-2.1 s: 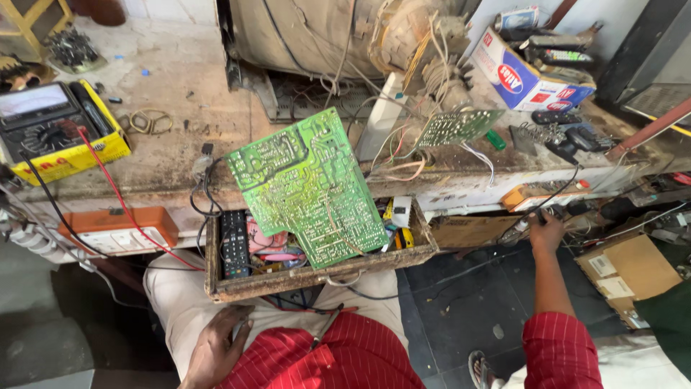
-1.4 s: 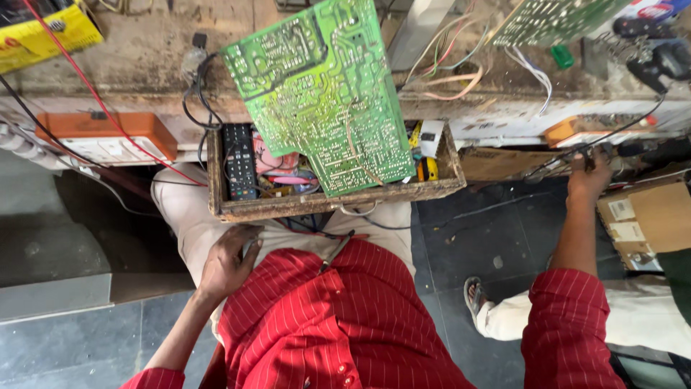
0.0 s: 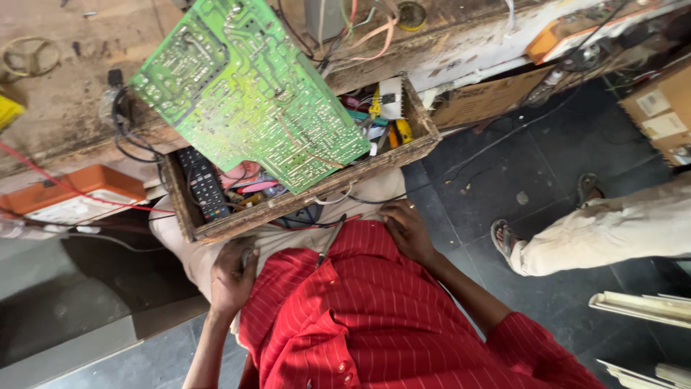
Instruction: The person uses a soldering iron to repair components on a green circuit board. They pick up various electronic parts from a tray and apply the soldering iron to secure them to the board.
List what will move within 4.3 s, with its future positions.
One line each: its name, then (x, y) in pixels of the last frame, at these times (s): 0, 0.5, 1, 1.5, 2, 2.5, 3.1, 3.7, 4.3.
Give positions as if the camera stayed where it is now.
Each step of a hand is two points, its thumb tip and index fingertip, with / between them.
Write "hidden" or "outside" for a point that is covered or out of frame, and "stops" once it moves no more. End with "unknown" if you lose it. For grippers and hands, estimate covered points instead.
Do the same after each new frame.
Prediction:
left hand: (254, 252)/(252, 241) (254, 254)/(252, 243) (251, 255)/(249, 239) (248, 259)/(245, 245) (245, 261)/(242, 245) stops

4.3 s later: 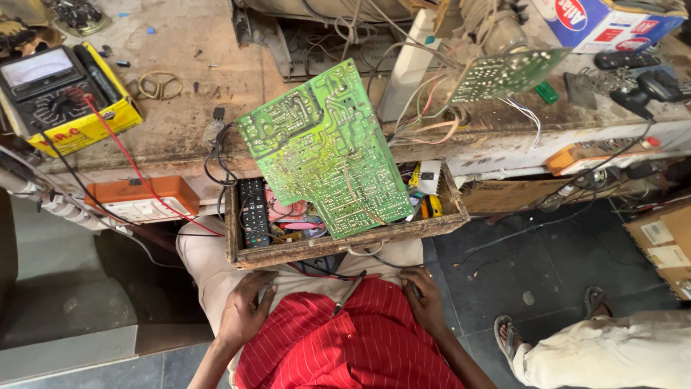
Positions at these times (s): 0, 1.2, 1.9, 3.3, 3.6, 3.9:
left hand: (273, 288)/(274, 273) (267, 280)/(269, 268) (269, 280)/(272, 267) (352, 139)/(352, 110) (347, 128)/(343, 101) (346, 128)/(341, 102)
right hand: (403, 281)/(399, 274) (617, 152)/(623, 147) (588, 160)/(587, 165) (440, 192)/(445, 178) (429, 183)/(440, 164) (426, 187)/(443, 164)

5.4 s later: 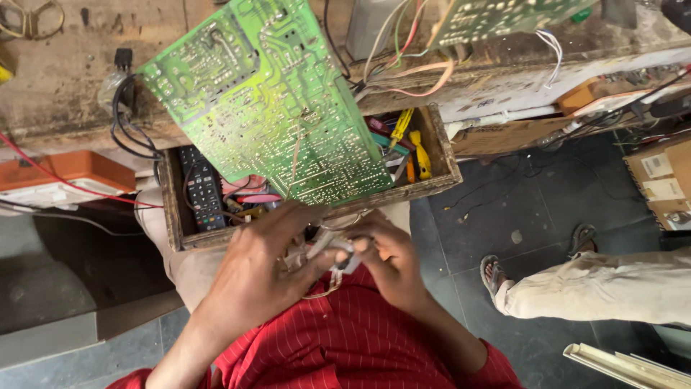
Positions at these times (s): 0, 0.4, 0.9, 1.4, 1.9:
large green circuit board: (270, 106) (270, 106) (299, 97) (273, 117) (286, 147)
metal heat sink with black transistor and wires: (335, 252) (270, 214) (256, 85) (222, 177) (265, 252)
left hand: (336, 254)/(324, 209) (253, 206)/(263, 180) (257, 39)/outside (207, 144)/(186, 2) (240, 241)/(116, 139)
right hand: (362, 244)/(347, 237) (399, 206)/(385, 192) (417, 181)/(368, 197) (426, 195)/(382, 208) (442, 200)/(426, 177)

